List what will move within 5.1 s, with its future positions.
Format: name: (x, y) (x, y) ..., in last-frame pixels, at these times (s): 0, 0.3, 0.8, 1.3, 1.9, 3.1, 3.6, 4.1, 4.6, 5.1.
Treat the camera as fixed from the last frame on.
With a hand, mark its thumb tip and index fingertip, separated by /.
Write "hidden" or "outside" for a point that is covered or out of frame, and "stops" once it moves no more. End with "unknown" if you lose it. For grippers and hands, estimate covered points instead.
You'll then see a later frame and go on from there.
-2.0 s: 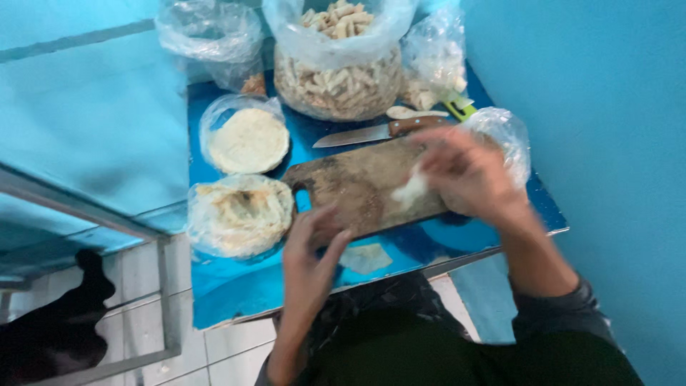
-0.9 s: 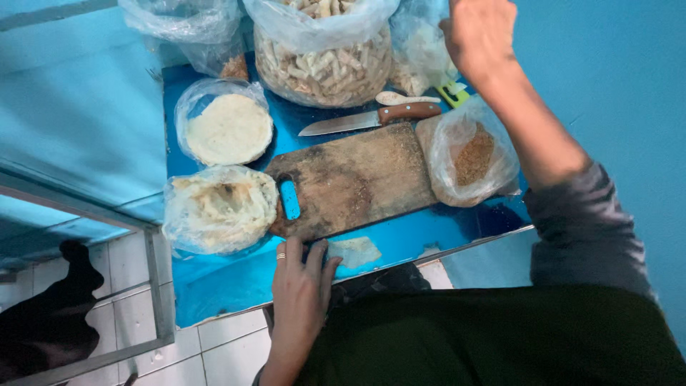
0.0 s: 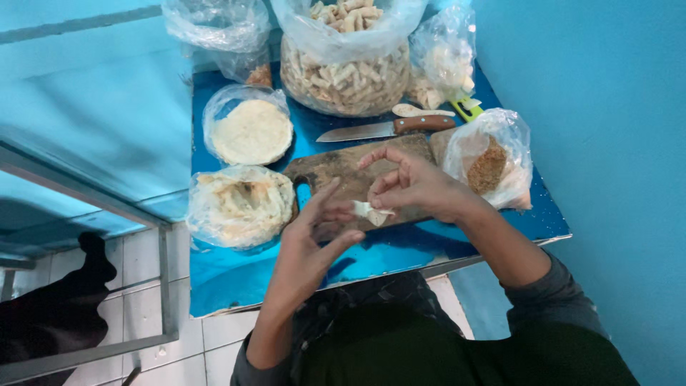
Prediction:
small pastry wrapper piece: (373, 212) (373, 226) (354, 225) (349, 211) (349, 214) stops
left hand: (357, 233)/(340, 188) (357, 229)/(358, 223) (340, 224)/(346, 230) (339, 239)/(342, 218) (342, 243)/(341, 214) (360, 243)/(344, 223) (359, 244)/(344, 222) (360, 246)/(345, 225) (321, 228)/(312, 219) (327, 228)/(319, 222)
right hand: (376, 203)/(362, 169) (373, 206)/(357, 187) (373, 216)/(358, 181) (364, 215)/(348, 187) (371, 192)/(333, 169) (366, 218)/(345, 199) (376, 207)/(355, 180) (471, 189)/(475, 165) (482, 177)/(498, 157) (342, 220)/(353, 211)

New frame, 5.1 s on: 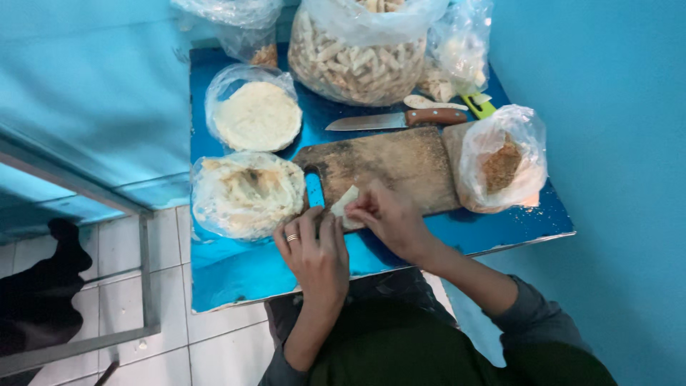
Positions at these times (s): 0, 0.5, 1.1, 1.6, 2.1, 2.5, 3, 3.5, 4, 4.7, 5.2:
small pastry wrapper piece: (347, 207) (347, 207) (347, 207) (347, 207) (347, 207) (347, 207) (362, 205) (357, 202) (358, 202) (354, 197) (352, 193)
left hand: (336, 220)/(329, 213) (336, 222)/(332, 204) (337, 224)/(327, 208) (345, 216)/(342, 212) (343, 220)/(340, 215) (347, 221)/(342, 215) (354, 221)/(352, 204) (354, 222)/(351, 211) (349, 226)/(351, 211) (349, 211)/(343, 204) (349, 216)/(345, 209)
right hand: (350, 212)/(362, 203) (369, 216)/(364, 203) (463, 166)/(481, 158) (485, 184)/(487, 162) (363, 214)/(370, 198) (379, 203)/(384, 184) (379, 213)/(387, 187) (372, 220)/(377, 199) (370, 236)/(363, 208) (360, 205)/(362, 188) (362, 216)/(359, 199)

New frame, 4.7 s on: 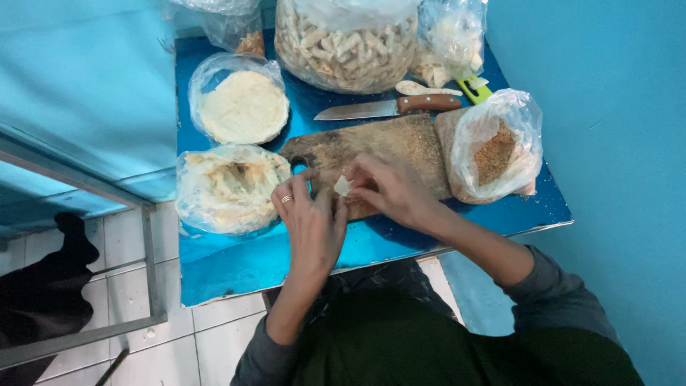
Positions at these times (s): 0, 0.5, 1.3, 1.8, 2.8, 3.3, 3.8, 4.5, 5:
small pastry wrapper piece: (343, 188) (341, 184) (341, 181) (341, 181) (339, 183) (339, 176) (341, 173) (389, 46) hidden
left hand: (340, 202)/(334, 195) (340, 207)/(336, 200) (336, 190)/(329, 179) (332, 187)/(327, 181) (320, 191)/(317, 180) (320, 183)/(325, 161) (309, 201)/(305, 174) (285, 237)/(262, 211) (212, 245)/(189, 227)
right hand: (351, 196)/(352, 178) (354, 206)/(350, 189) (347, 196)/(345, 185) (350, 192)/(345, 174) (342, 180)/(347, 169) (346, 173)/(347, 163) (344, 178)/(335, 150) (403, 68)/(404, 31) (259, 123)/(206, 107)

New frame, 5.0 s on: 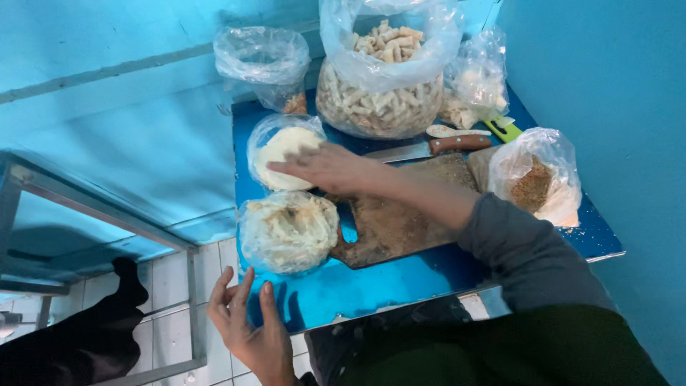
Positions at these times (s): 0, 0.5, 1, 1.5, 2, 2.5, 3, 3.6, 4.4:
stack of round pastry wrappers: (289, 158) (300, 120) (454, 152) (427, 198) (436, 221) (401, 248) stops
plastic bag of pale paste: (289, 231) (289, 231) (285, 215) (280, 204) stops
left hand: (268, 286)/(249, 270) (282, 269)/(217, 259) (284, 235)/(224, 218) (230, 289)/(161, 298) (280, 307)/(237, 291) (373, 295)/(354, 268) (398, 295)/(379, 260) (384, 283)/(354, 253) (288, 126)/(284, 123)
right hand: (305, 173)/(263, 163) (317, 109)/(310, 69) (471, 144)/(459, 112) (450, 185)/(431, 164) (447, 230)/(415, 205) (416, 318)/(369, 308) (270, 136)/(257, 129) (288, 119)/(274, 117) (257, 136)/(251, 115)

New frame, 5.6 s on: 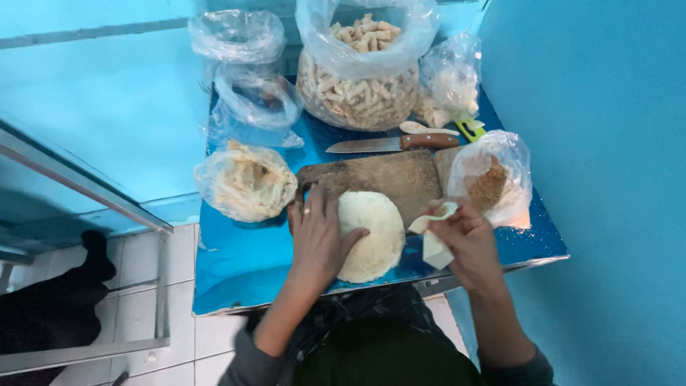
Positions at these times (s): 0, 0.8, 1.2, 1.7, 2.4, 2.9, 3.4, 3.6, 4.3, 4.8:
stack of round pastry wrappers: (366, 236) (233, 265) stops
small pastry wrapper piece: (436, 251) (407, 234) (350, 238) (327, 241) (288, 245) stops
small pastry wrapper piece: (431, 217) (397, 203) (338, 209) (376, 203) (348, 225) (363, 210) (350, 229) (353, 226) (359, 230) (360, 229)
left hand: (365, 231)/(332, 190) (220, 256)/(175, 231) (347, 231)/(346, 225) (303, 252)/(292, 230) (324, 234)/(346, 227) (335, 241)/(342, 217) (337, 235)/(345, 232) (335, 236)/(345, 226) (354, 243)/(354, 238) (356, 247)/(325, 220)
right hand: (432, 226)/(433, 208) (401, 211)/(397, 192) (356, 211)/(357, 197) (379, 210)/(394, 179) (366, 249)/(371, 226) (377, 214)/(388, 187) (372, 247)/(374, 236) (367, 245)/(373, 229) (374, 233)/(387, 207) (372, 232)/(381, 209)

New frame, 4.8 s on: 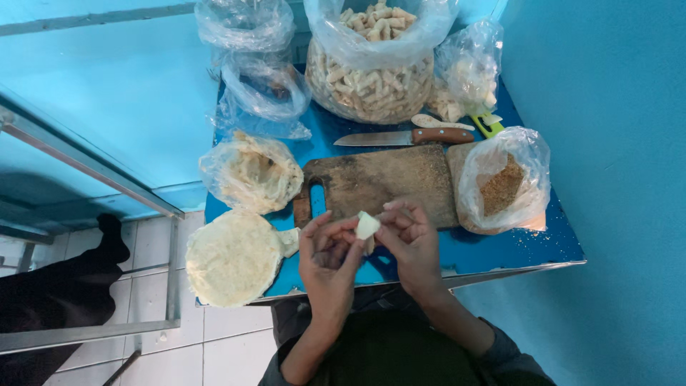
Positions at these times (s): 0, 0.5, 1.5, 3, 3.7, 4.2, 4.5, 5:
small pastry wrapper piece: (367, 225) (383, 230) (366, 211) (360, 183) (360, 183) (360, 183) (360, 183) hidden
small pastry wrapper piece: (368, 243) (293, 244) (298, 268) (372, 243) (366, 219) (368, 210) (372, 207) (376, 216)
left hand: (362, 244)/(331, 215) (281, 248)/(266, 227) (284, 267)/(275, 252) (364, 250)/(344, 212) (350, 218)/(352, 179) (354, 220)/(355, 192) (357, 220)/(354, 200) (361, 224)/(354, 199)
right hand: (379, 229)/(389, 205) (402, 212)/(392, 197) (364, 200)/(345, 181) (387, 249)/(390, 222) (372, 212)/(371, 177) (370, 199)/(366, 168) (376, 201)/(374, 174) (329, 179)/(297, 160)

